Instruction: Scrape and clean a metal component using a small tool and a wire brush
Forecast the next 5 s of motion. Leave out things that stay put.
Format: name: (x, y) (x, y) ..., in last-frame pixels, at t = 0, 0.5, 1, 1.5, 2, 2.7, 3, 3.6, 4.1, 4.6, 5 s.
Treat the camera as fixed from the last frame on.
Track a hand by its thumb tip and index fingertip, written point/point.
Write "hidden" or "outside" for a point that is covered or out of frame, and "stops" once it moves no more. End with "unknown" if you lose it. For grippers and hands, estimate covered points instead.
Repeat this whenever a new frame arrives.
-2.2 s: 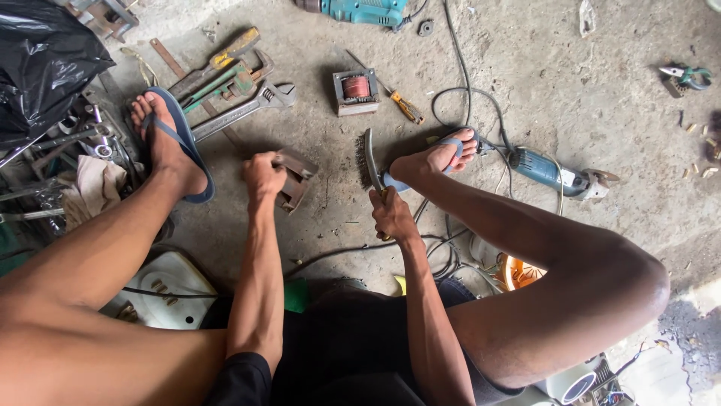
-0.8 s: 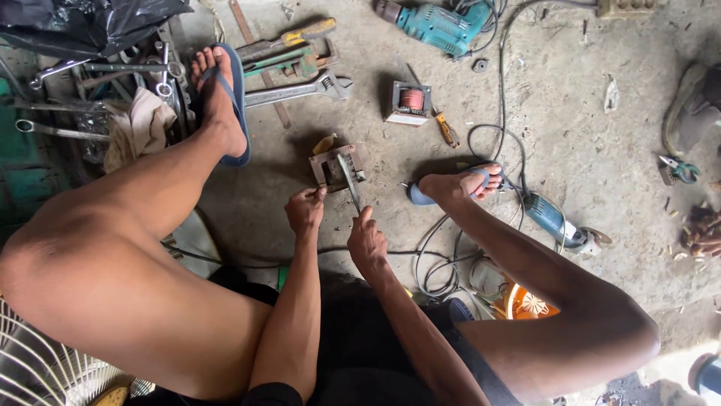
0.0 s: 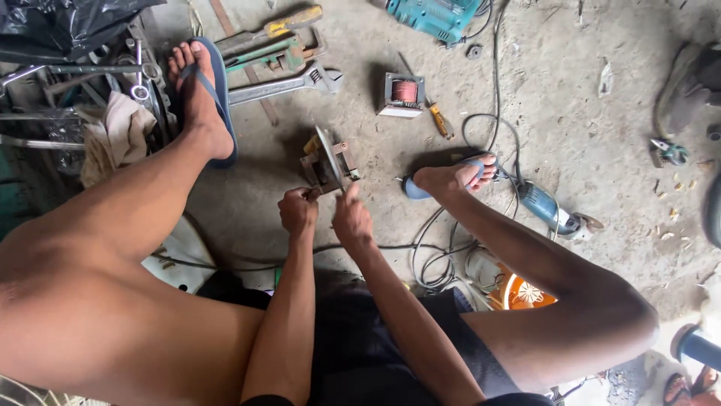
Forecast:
wire brush with yellow handle: (336, 169) (334, 169) (331, 165) (337, 157) (349, 161) (356, 191) (346, 167) (346, 163) (345, 174) (355, 197) (342, 141)
left hand: (315, 193)/(313, 193) (315, 191)/(314, 190) (317, 188)/(314, 187) (319, 190)/(316, 188) (335, 190)/(323, 185) (329, 188)/(325, 188) (329, 185)/(325, 185) (330, 186)/(326, 186) (329, 181)/(325, 181) (332, 191)/(315, 178) (337, 190)/(320, 177)
right hand: (343, 202)/(355, 190) (338, 202)/(358, 191) (338, 199)/(356, 182) (343, 194)/(361, 181) (346, 192)/(366, 185) (363, 206)/(384, 194) (348, 192)/(368, 179) (349, 199)/(364, 188) (352, 204)/(368, 191) (361, 235)/(366, 205) (350, 180)/(352, 148)

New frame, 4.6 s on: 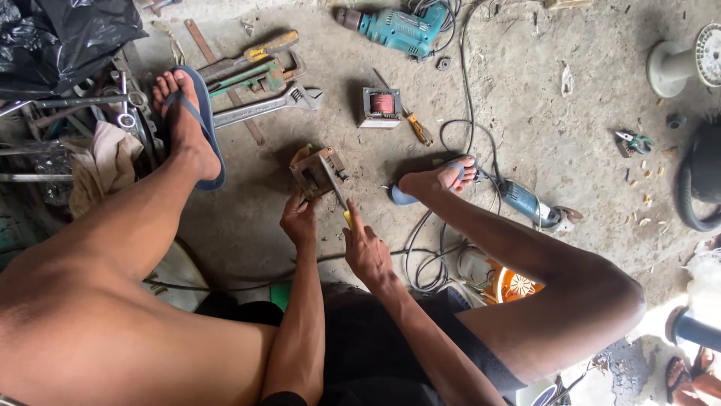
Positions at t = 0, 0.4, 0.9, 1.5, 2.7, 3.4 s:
wire brush with yellow handle: (339, 196) (322, 144) (334, 162) (348, 173) (388, 183) (451, 221)
rusty metal transformer core: (318, 173) (313, 169) (315, 160) (317, 160) (307, 150) hidden
left hand: (318, 196)/(299, 186) (322, 195)/(304, 184) (317, 190)/(298, 179) (305, 175)/(298, 156) (328, 167)/(293, 134) (341, 162)/(330, 153)
right hand: (348, 232)/(350, 203) (333, 180)/(332, 151) (340, 205)/(342, 173) (353, 202)/(355, 177) (382, 214)/(390, 195) (433, 257)/(451, 238)

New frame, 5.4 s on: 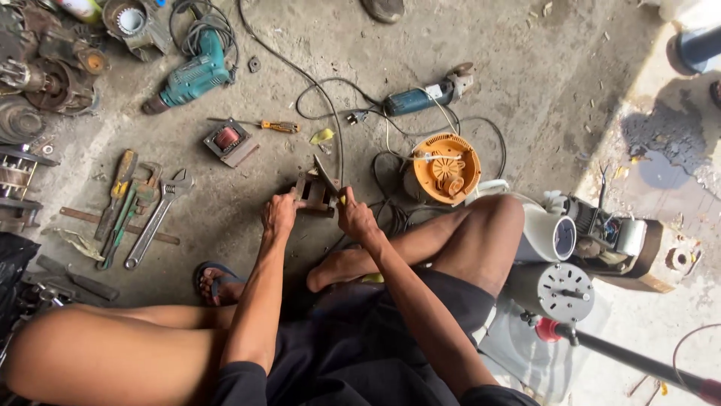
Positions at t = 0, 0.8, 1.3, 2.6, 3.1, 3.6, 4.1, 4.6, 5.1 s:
wire brush with yellow handle: (333, 188) (342, 193) (338, 175) (345, 202) (346, 196) (344, 195) (342, 193) (340, 184) (338, 176)
right hand: (339, 206)/(343, 196) (351, 213)/(362, 215) (344, 200)/(357, 193) (351, 225)/(363, 224) (352, 214)/(365, 218) (350, 218)/(361, 221) (346, 213)/(357, 219) (342, 204)/(355, 211) (341, 198)/(353, 204)

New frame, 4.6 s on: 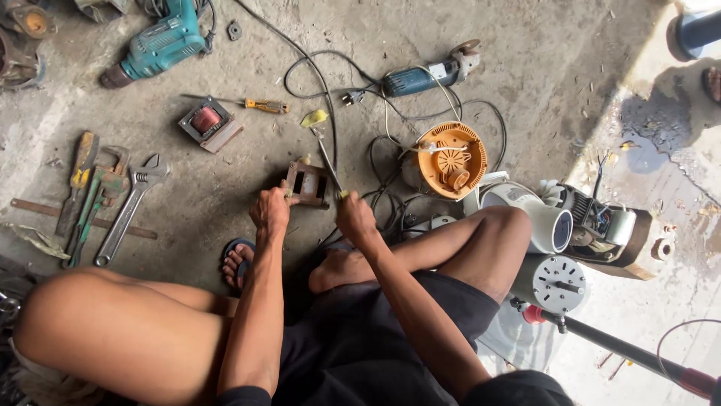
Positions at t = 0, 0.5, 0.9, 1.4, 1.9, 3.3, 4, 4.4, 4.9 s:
wire brush with yellow handle: (335, 178) (333, 169) (333, 177) (337, 194) (345, 206) (337, 180) (330, 167) (331, 166) (337, 161)
left hand: (294, 202)/(284, 186) (295, 200)/(284, 185) (296, 199)/(284, 185) (297, 202)/(286, 187) (298, 205)/(287, 189) (296, 197)/(290, 193) (292, 190)/(293, 197) (294, 193)/(288, 187) (296, 185)/(293, 187)
right hand: (337, 200)/(350, 207) (336, 193)/(348, 198) (336, 201)/(348, 205) (342, 215)/(354, 219) (347, 224)/(359, 229) (336, 196)/(348, 196) (328, 188)/(344, 190) (332, 185)/(350, 186) (341, 188)/(349, 182)

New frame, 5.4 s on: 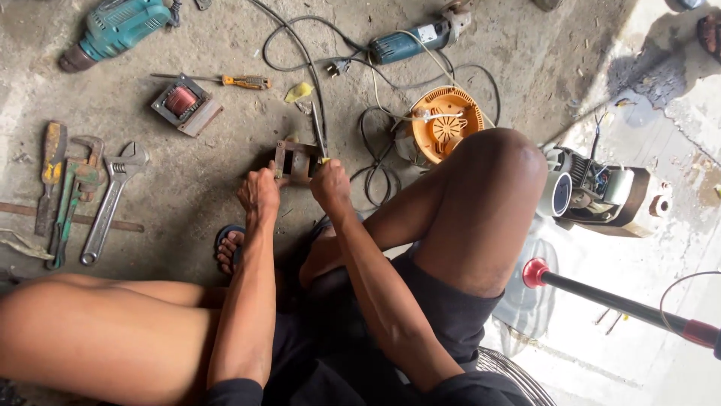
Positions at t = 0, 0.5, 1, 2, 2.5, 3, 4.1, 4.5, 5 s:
wire brush with yellow handle: (320, 143) (319, 144) (321, 144) (347, 148) (360, 165) (321, 188) (321, 175) (328, 198) (327, 199)
rusty metal transformer core: (296, 162) (296, 163) (297, 161) (297, 166) (288, 169) (290, 177) (288, 171) stops
right hand: (321, 179)/(332, 174) (318, 182)/(327, 179) (322, 179)/(331, 169) (343, 163)/(336, 178) (356, 178)/(354, 194) (326, 208)/(335, 204) (326, 201)/(338, 202) (332, 219)/(347, 214) (332, 221)/(348, 215)

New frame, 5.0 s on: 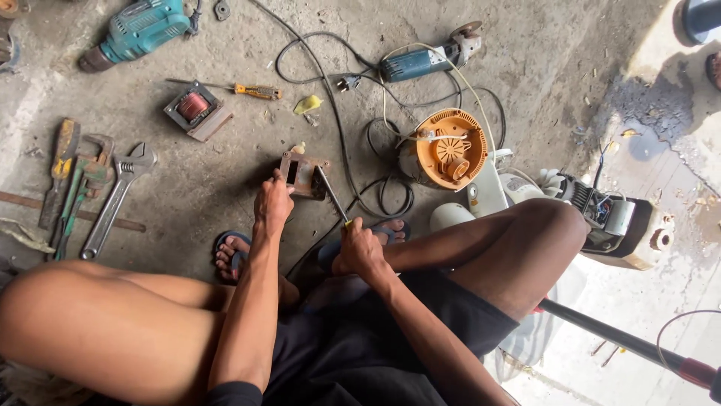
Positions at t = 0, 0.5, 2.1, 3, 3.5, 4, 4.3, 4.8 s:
wire brush with yellow handle: (338, 206) (338, 206) (333, 191) (326, 184) (337, 196) (332, 190) (360, 198) (389, 192)
beige cloth rag: (33, 382) (33, 382) (33, 382) hidden hidden hidden (217, 169) (287, 156)
right hand: (342, 228)/(357, 224) (341, 227)/(354, 230) (339, 213)/(351, 216) (332, 206)/(344, 203) (342, 218)/(355, 219) (333, 211)/(347, 215) (357, 216)/(363, 234) (389, 210)/(386, 229)

